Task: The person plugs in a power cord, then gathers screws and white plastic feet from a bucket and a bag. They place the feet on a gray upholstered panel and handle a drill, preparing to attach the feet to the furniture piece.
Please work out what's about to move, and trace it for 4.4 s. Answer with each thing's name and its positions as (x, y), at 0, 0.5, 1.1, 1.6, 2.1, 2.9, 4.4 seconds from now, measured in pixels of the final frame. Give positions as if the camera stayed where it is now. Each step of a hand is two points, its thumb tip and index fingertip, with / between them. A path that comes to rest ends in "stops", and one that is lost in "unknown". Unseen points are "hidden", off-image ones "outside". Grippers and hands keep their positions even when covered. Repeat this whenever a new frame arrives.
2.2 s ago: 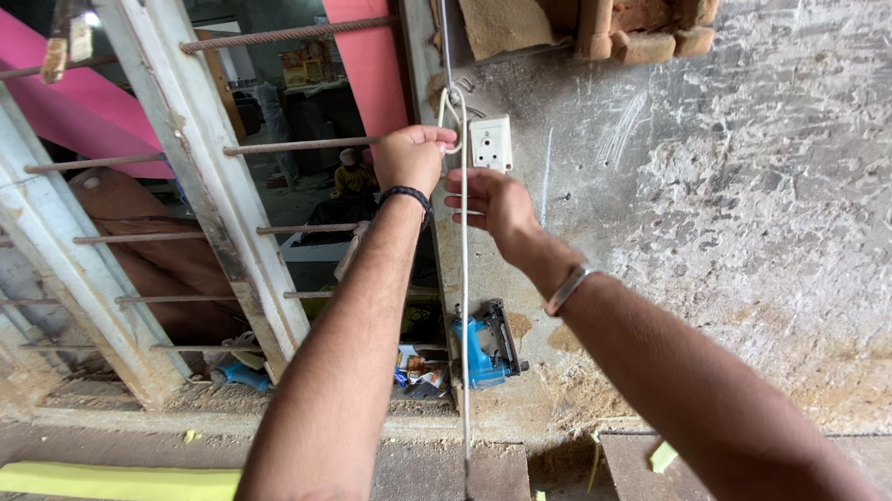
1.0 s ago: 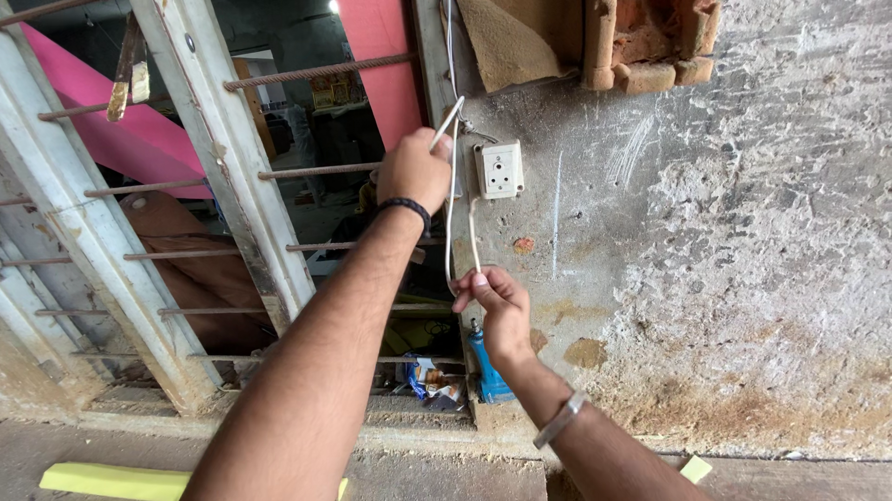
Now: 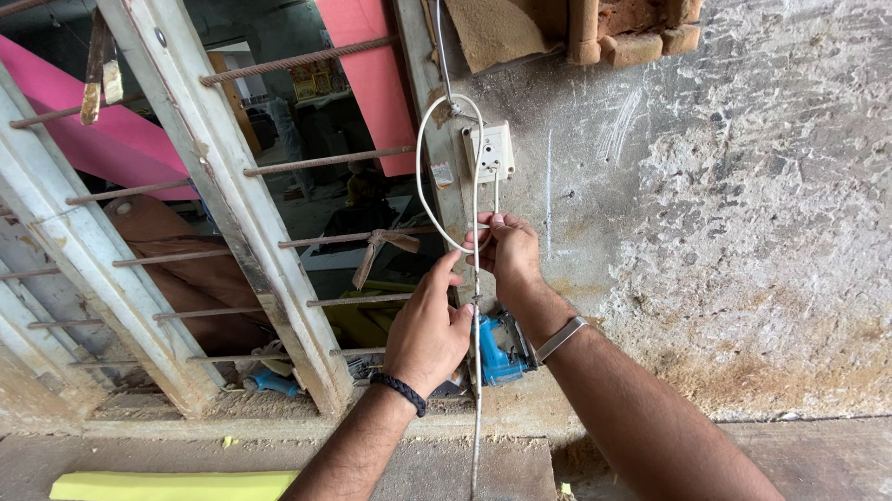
left hand: (470, 309)/(453, 249) (461, 319)/(449, 270) (439, 237)/(449, 208) (450, 241)/(450, 221) (454, 244)/(452, 224) (442, 246)/(438, 239) (457, 265)/(457, 243)
right hand: (499, 217)/(479, 218) (493, 216)/(467, 214) (496, 220)/(477, 221) (507, 222)/(486, 219) (506, 223)/(485, 218) (491, 216)/(474, 215) (497, 192)/(479, 209)

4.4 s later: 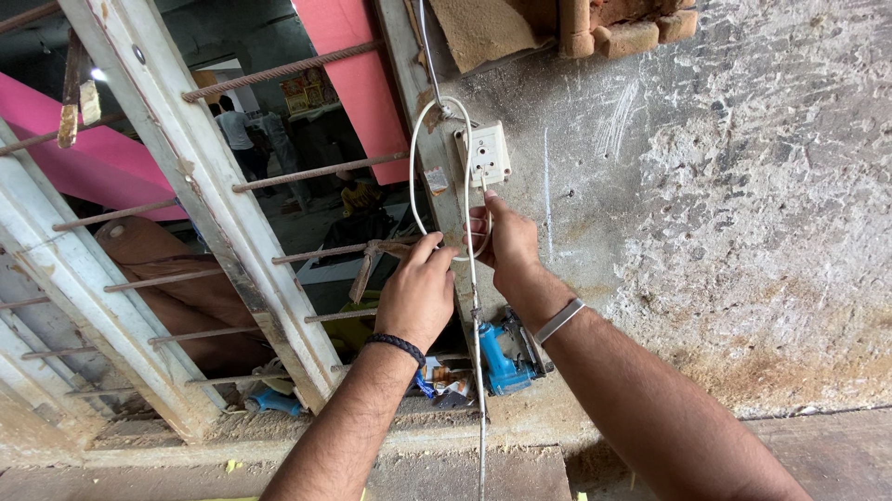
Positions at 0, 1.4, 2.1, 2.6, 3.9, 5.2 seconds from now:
white power cord: (471, 262) (475, 264) (471, 260) (470, 258) (472, 337) outside
left hand: (454, 275)/(453, 252) (453, 286)/(455, 252) (464, 300)/(456, 253) (455, 323)/(449, 272) outside outside
right hand: (492, 196)/(474, 215) (486, 177)/(477, 194) (487, 173)/(481, 195) (481, 173)/(475, 191) (520, 331)/(520, 326) outside

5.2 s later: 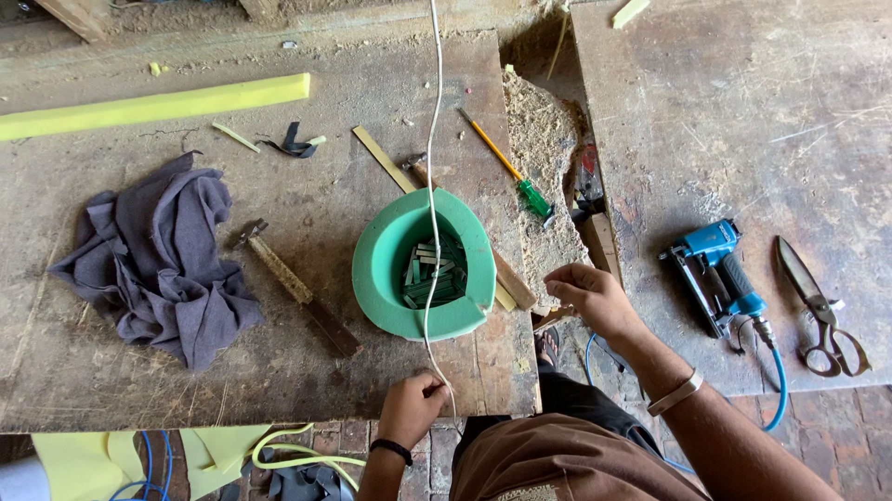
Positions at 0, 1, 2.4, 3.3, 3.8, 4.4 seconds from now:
white power cord: (433, 230) (495, 133) (493, 197) outside outside outside
small wooden-handled hammer: (481, 241) (450, 211) (494, 184) stops
left hand: (448, 391)/(446, 391) (502, 169)/(500, 175) (549, 237)/(550, 227) outside outside outside
right hand: (552, 287)/(547, 284) (526, 294)/(522, 253) (548, 241)/(546, 232) outside/(485, 492) outside (558, 483)/(552, 460)

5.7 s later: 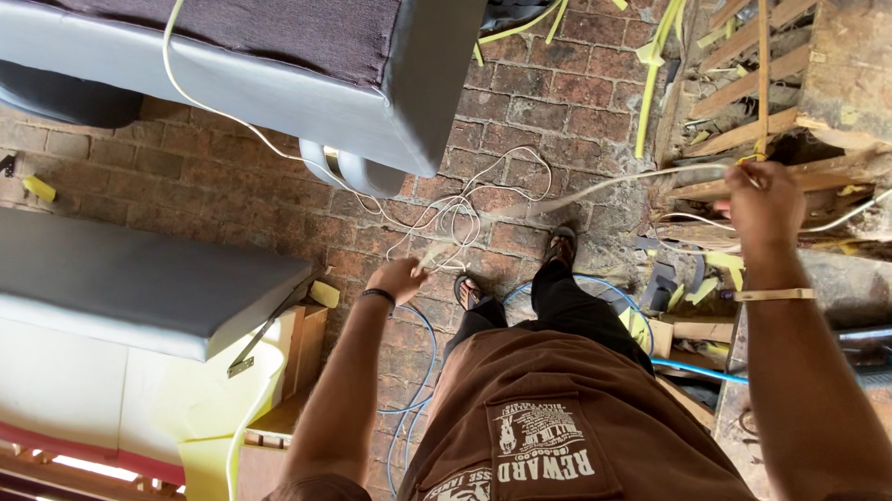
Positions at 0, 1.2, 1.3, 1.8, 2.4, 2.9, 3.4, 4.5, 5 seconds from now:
white power cord: (537, 207) (583, 136) (605, 176) (592, 207) (593, 184) (505, 193) stops
left hand: (435, 266)/(432, 266) (562, 144)/(574, 156) (610, 116)/(630, 130) (492, 257)/(499, 257) (546, 160)/(553, 161) (495, 106)/(497, 98) (430, 43)/outside outside outside
right hand: (731, 167)/(740, 169) (629, 199)/(626, 174) (594, 208)/(578, 207) (858, 127)/(833, 119) (736, 144)/(776, 127) (638, 101)/(643, 72) outside outside outside

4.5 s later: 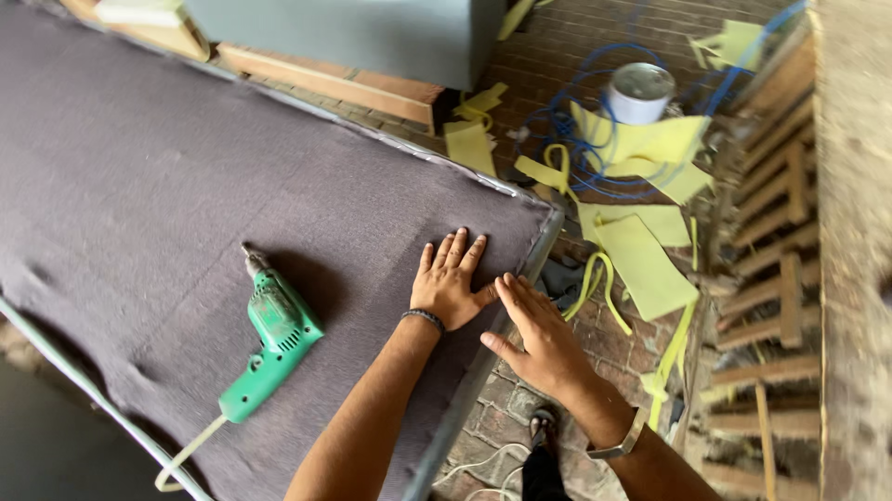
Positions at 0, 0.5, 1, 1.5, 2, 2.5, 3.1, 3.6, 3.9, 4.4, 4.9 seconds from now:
green electric drill: (279, 331) (279, 331) (279, 331) (282, 320) (292, 325) (331, 373) hidden hidden hidden hidden hidden
left hand: (505, 284)/(482, 233) (500, 317)/(456, 279) (505, 335)/(459, 285) (313, 366)/(247, 344) (312, 373)/(256, 358) (346, 443)/(286, 407) (677, 296)/(673, 257) (789, 321)/(799, 306) (864, 304)/(883, 300) outside outside
right hand: (484, 336)/(505, 278) (446, 231)/(454, 179) (444, 230)/(451, 174) (386, 362)/(390, 296) (391, 356)/(395, 298) (389, 350)/(391, 310) (802, 308)/(793, 300) outside outside outside outside

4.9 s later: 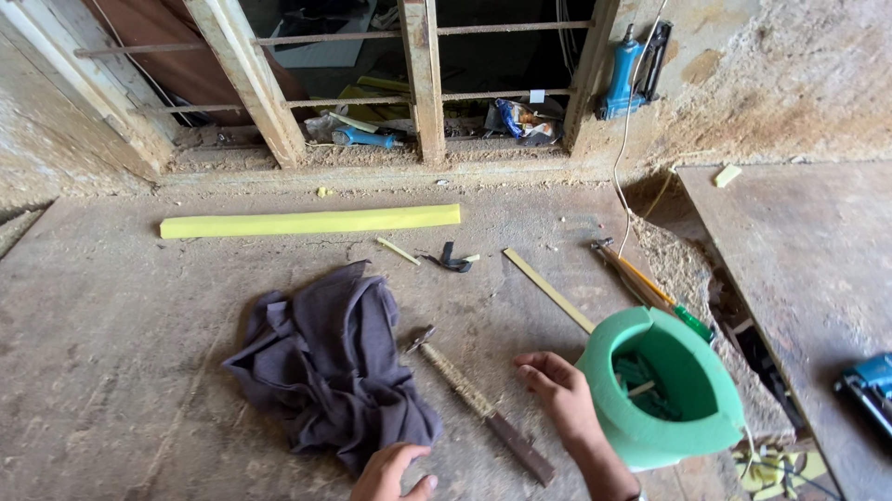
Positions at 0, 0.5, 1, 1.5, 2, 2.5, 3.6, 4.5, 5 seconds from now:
left hand: (430, 476)/(423, 446) (443, 468)/(428, 438) outside outside outside unknown
right hand: (524, 371)/(517, 365) (506, 370)/(499, 368) (372, 483)/(363, 477) outside outside outside outside outside outside

